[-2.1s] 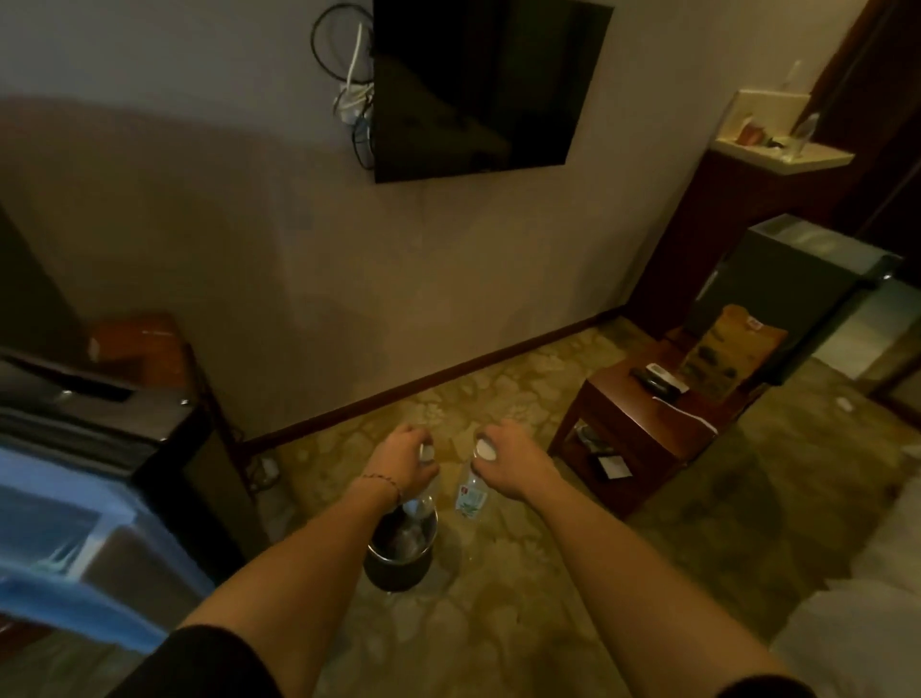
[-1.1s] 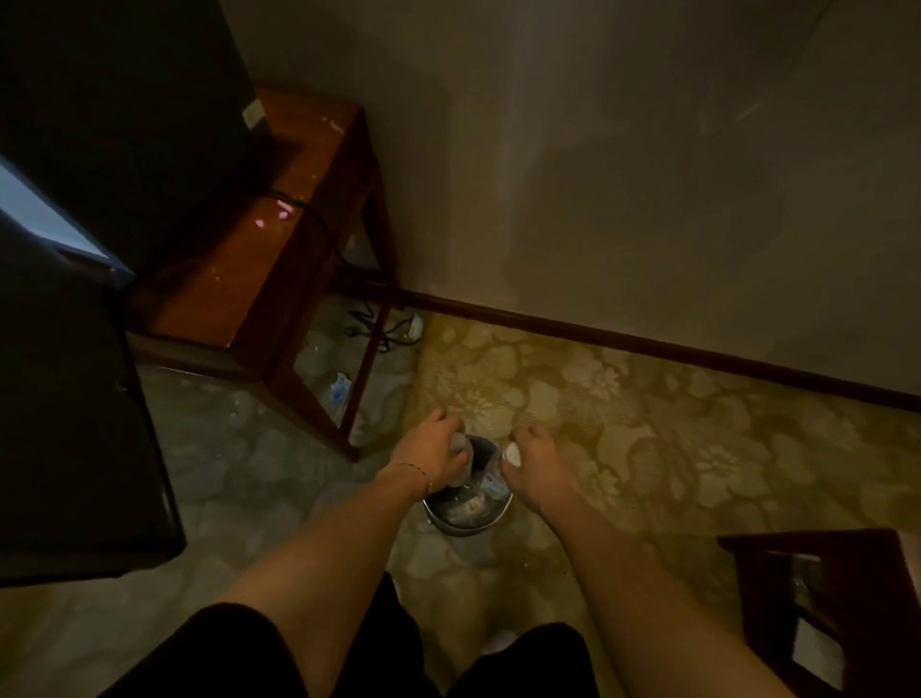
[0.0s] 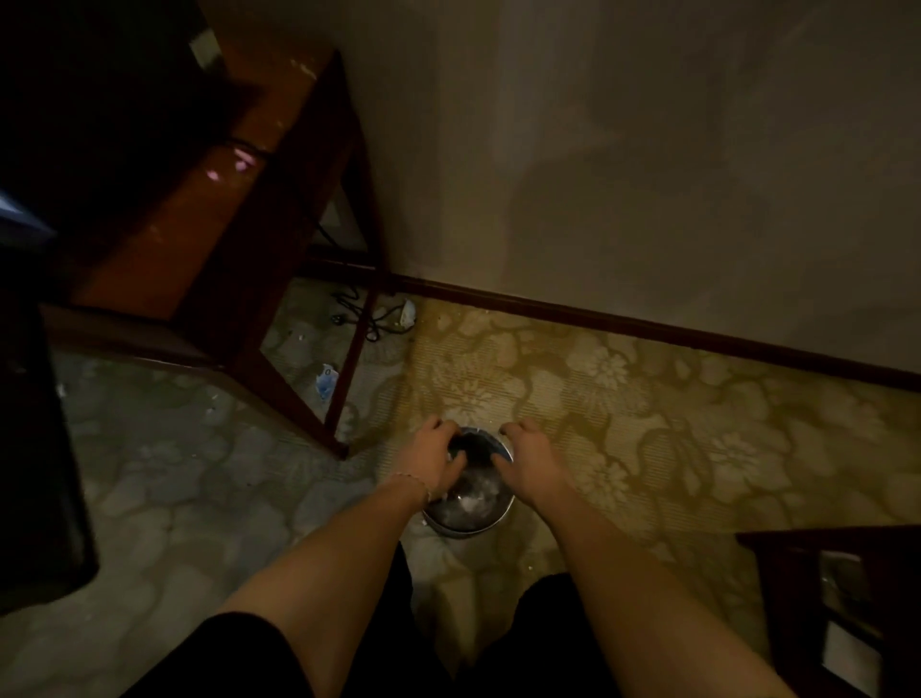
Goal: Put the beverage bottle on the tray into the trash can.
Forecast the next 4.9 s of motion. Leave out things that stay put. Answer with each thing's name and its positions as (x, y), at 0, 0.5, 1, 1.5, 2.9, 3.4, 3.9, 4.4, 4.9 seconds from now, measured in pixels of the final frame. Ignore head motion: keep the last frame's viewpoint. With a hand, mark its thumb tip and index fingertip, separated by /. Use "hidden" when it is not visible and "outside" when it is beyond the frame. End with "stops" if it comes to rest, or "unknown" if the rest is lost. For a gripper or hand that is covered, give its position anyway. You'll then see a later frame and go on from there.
left hand: (464, 451)/(458, 431) (440, 435)/(420, 385) outside unknown
right hand: (494, 453)/(501, 431) (501, 435)/(511, 371) outside unknown

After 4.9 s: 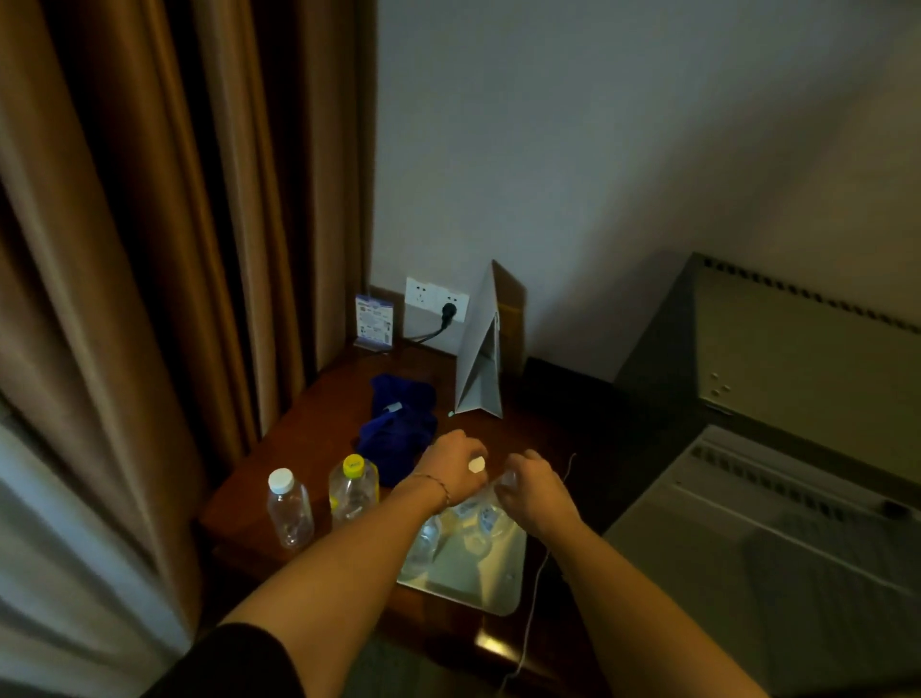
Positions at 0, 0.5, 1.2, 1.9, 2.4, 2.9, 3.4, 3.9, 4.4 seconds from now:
clear white-capped water bottle: (465, 501) (552, 619) outside hidden outside outside outside outside outside
clear white-capped water bottle: (494, 512) (590, 635) outside hidden outside outside outside outside outside
left hand: (486, 470)/(488, 454) (588, 588)/(587, 563) outside unknown
right hand: (498, 483)/(502, 474) (610, 609)/(616, 589) outside unknown

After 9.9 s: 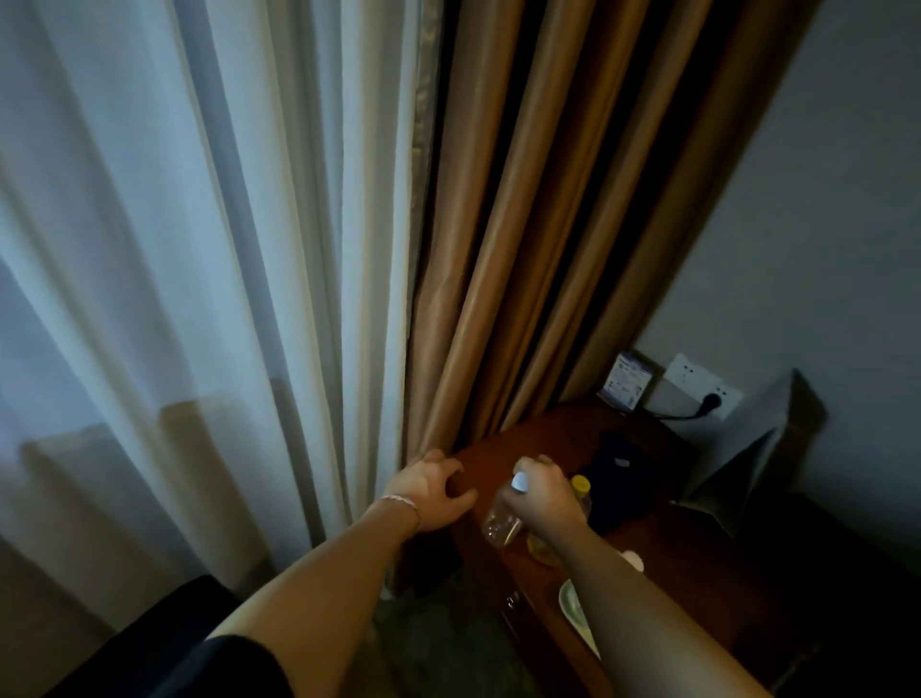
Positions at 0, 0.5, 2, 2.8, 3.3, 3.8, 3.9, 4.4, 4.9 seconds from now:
clear unlabelled white-capped bottle: (505, 512) outside hidden hidden hidden outside outside hidden hidden
left hand: (477, 491)/(465, 470) outside/(662, 681) unknown
right hand: (509, 484)/(517, 483) outside unknown

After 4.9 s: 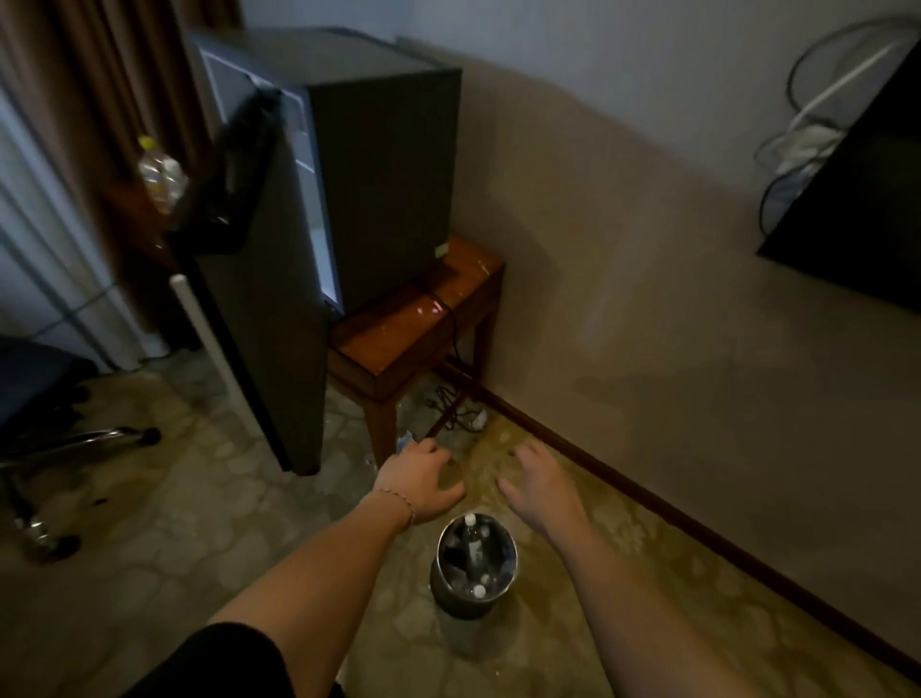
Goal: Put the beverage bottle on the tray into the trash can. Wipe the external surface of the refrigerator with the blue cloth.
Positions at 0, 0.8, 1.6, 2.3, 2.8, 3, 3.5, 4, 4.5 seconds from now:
left hand: (467, 481)/(452, 455) (107, 458)/(107, 425) outside (22, 145)/(28, 145) (118, 109)/(119, 109) (143, 111)/(141, 109) (182, 139)/(182, 138) (189, 160)/(187, 155) (190, 171)/(188, 166)
right hand: (497, 473)/(508, 446) (191, 439)/(214, 394) (50, 275)/(71, 250) (74, 144)/(92, 135) (161, 119)/(176, 120) (178, 124)/(196, 121) (194, 151)/(220, 144) (187, 176)/(224, 170) (205, 177)/(231, 186)

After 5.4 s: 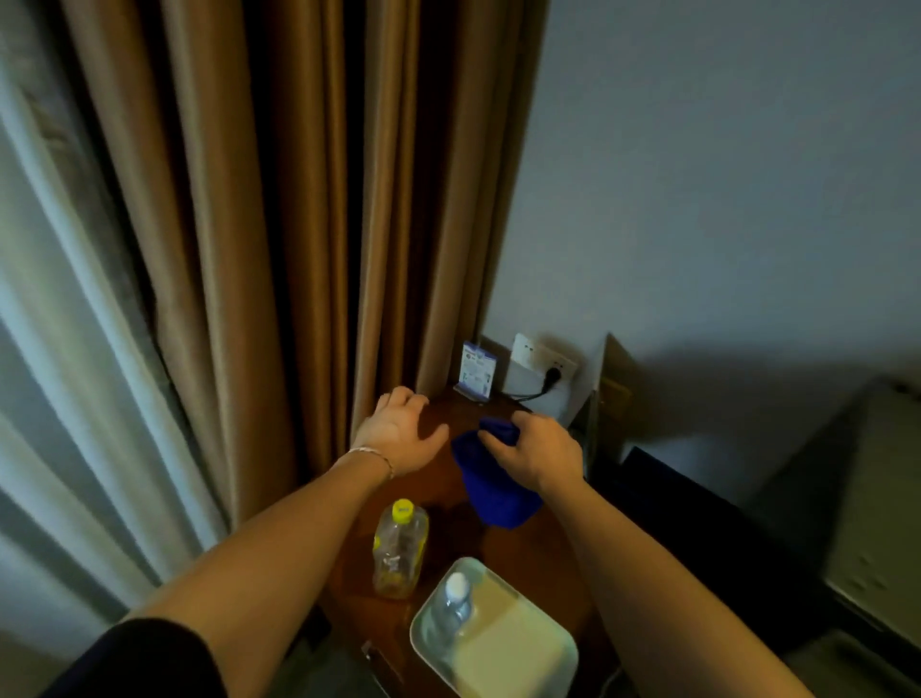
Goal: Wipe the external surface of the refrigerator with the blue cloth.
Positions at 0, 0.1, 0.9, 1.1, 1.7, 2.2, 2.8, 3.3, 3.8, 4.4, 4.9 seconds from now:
blue cloth: (497, 476) (507, 499) outside hidden hidden hidden hidden hidden hidden outside outside
left hand: (447, 423)/(426, 396) (456, 437)/(434, 408) outside unknown
right hand: (479, 430)/(511, 446) (490, 450)/(524, 468) outside unknown

